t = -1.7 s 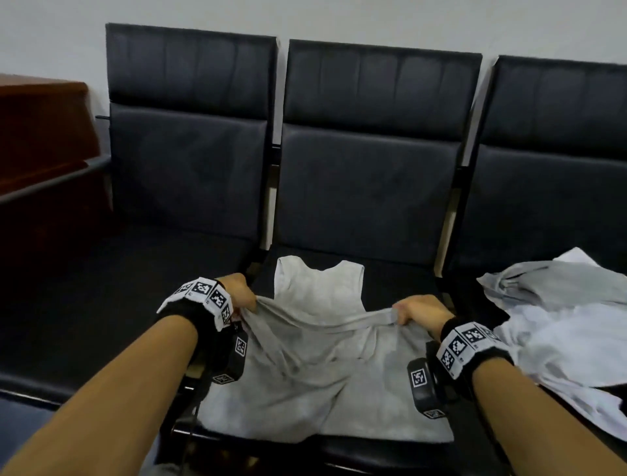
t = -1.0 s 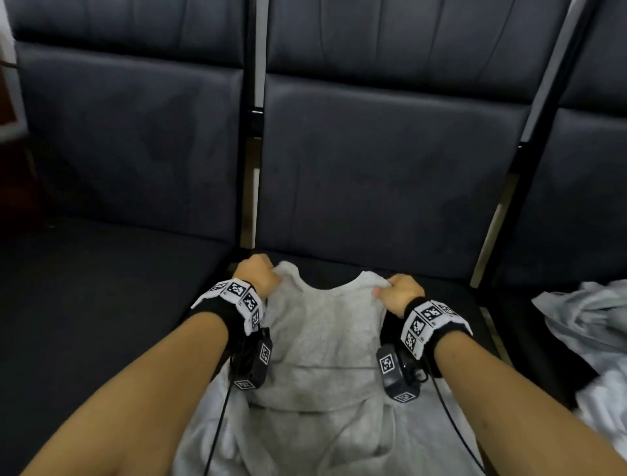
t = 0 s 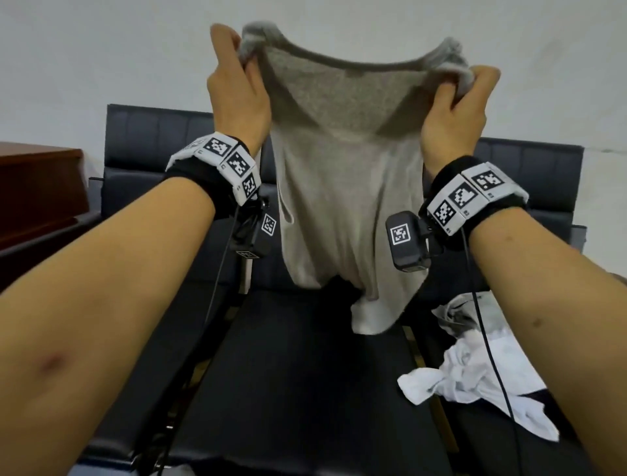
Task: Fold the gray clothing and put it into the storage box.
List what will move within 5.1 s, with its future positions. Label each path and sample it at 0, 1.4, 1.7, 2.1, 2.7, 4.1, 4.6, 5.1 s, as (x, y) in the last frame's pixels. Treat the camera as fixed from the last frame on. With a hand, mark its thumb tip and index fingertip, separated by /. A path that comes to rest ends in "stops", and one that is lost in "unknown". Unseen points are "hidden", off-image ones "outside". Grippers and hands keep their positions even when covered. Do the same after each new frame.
gray tank top: (348, 182) (345, 205) (325, 316) (317, 389) (314, 377) (321, 330) (327, 304) (317, 348)
left hand: (243, 52)/(239, 51) (236, 67)/(233, 58) (273, 209)/(258, 211) (281, 346)/(268, 342) (269, 309)/(260, 309) (288, 260)/(280, 249) (292, 226)/(296, 215) (290, 293)/(291, 293)
right hand: (457, 86)/(462, 84) (465, 129)/(454, 125) (407, 220)/(398, 229) (350, 352)/(360, 360) (370, 319)/(377, 324) (374, 265)/(371, 255) (382, 228)/(385, 224) (350, 300)/(353, 305)

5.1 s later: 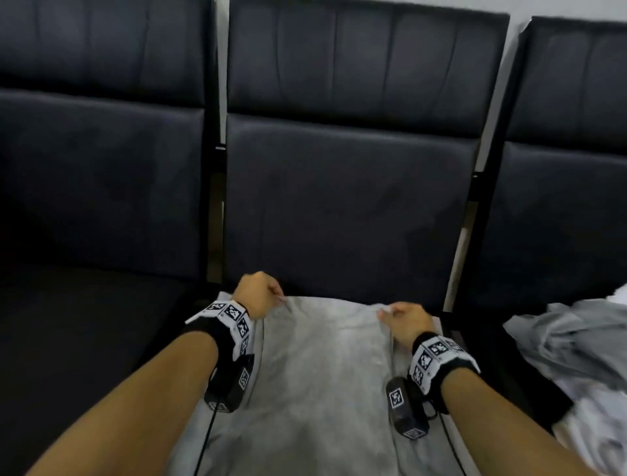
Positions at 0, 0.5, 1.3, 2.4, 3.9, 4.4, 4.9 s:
gray tank top: (323, 393) (320, 417) (327, 453) (331, 466) (327, 454) (326, 466) outside
left hand: (280, 300)/(282, 300) (279, 304)/(264, 291) outside/(148, 462) outside outside outside/(138, 473) outside
right hand: (377, 310)/(380, 316) (375, 315)/(402, 317) outside outside outside outside outside

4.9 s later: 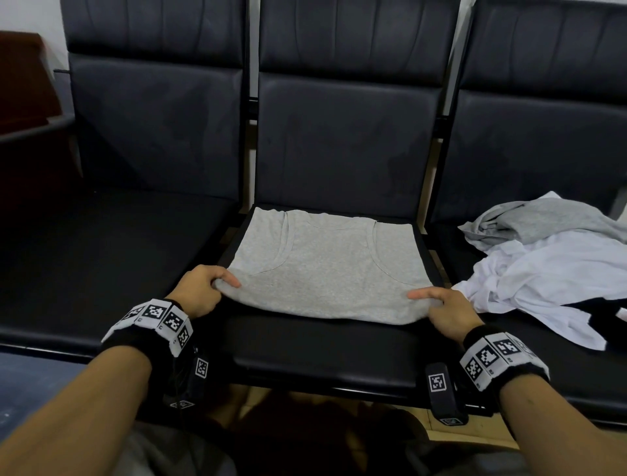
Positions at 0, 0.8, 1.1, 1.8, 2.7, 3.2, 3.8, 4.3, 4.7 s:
gray tank top: (330, 267) (326, 267) (322, 298) (308, 291) (318, 291) (309, 293) (308, 293) (317, 293) (299, 279)
left hand: (212, 294)/(239, 287) (219, 255)/(227, 264) (207, 240)/(209, 253) (206, 244)/(207, 254) (293, 294)/(293, 272) (301, 319)/(283, 275) (228, 280)/(206, 287) (231, 278)/(221, 277) (228, 233)/(232, 245)
right hand: (432, 311)/(409, 298) (446, 278)/(435, 282) (456, 263)/(441, 263) (403, 251)/(401, 258) (375, 255)/(388, 242) (321, 303)/(339, 274) (321, 275)/(333, 254) (308, 296)/(308, 277) (269, 265)/(278, 266)

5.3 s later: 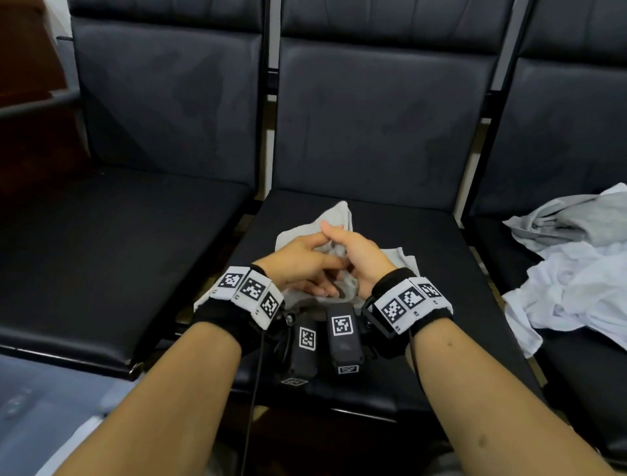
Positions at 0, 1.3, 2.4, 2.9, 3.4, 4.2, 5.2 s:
gray tank top: (331, 253) (361, 281) (365, 278) (365, 281) (358, 280) (339, 290) outside
left hand: (348, 262)/(352, 244) (329, 274)/(301, 263) (346, 257)/(318, 266) (334, 260)/(319, 272) (327, 253)/(306, 264) (302, 262)/(282, 272) outside
right hand: (320, 224)/(314, 241) (399, 262)/(411, 248) (393, 268)/(409, 274) (396, 260)/(428, 257) (391, 265)/(402, 265) (371, 265)/(387, 278) (35, 189)/(65, 215)

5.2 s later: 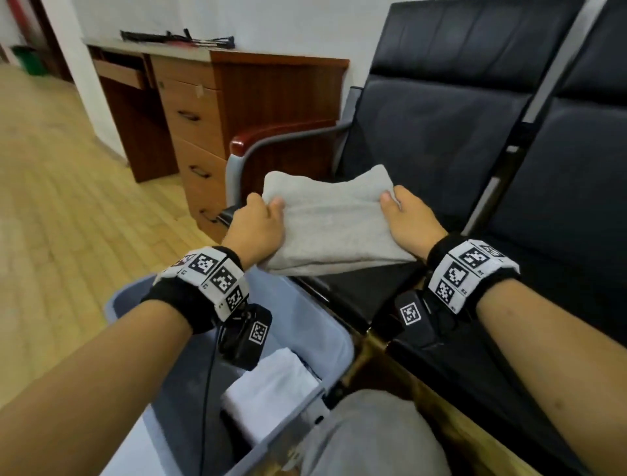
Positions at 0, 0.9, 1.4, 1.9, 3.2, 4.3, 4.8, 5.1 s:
gray tank top: (333, 222) (257, 358) (267, 391) (266, 392) (269, 404) hidden hidden hidden
left hand: (278, 195)/(265, 209) (230, 367)/(224, 375) (250, 411)/(245, 420) (252, 421)/(248, 433) (353, 213)/(343, 225) outside outside outside
right hand: (384, 192)/(385, 212) (282, 322)/(286, 320) (302, 357)/(303, 340) (288, 344)/(291, 345) (375, 204)/(370, 214) outside outside outside

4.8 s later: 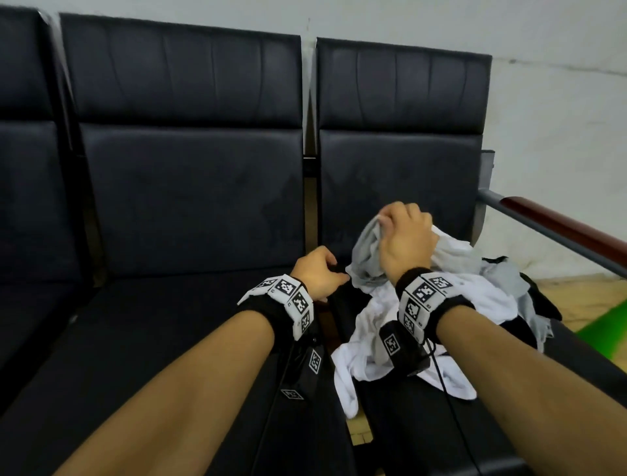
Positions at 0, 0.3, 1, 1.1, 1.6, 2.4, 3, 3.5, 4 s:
gray shirt with white label: (382, 250) (305, 264) (41, 313) (37, 320) (81, 277) (96, 327) (111, 341) (107, 342) (94, 361)
left hand: (351, 275)/(337, 265) (315, 225)/(288, 201) (38, 17)/(27, 57) outside/(36, 38) outside (19, 234)/(52, 217) (100, 227)/(102, 230) (112, 252)/(113, 222) (142, 227)/(144, 225)
right hand: (386, 214)/(381, 216) (353, 109)/(344, 118) (23, 184)/(88, 139) (77, 184)/(116, 146) (184, 183)/(196, 212) (189, 248)/(188, 237) (194, 221)/(212, 240) (153, 207)/(151, 219) (99, 179)/(95, 182)

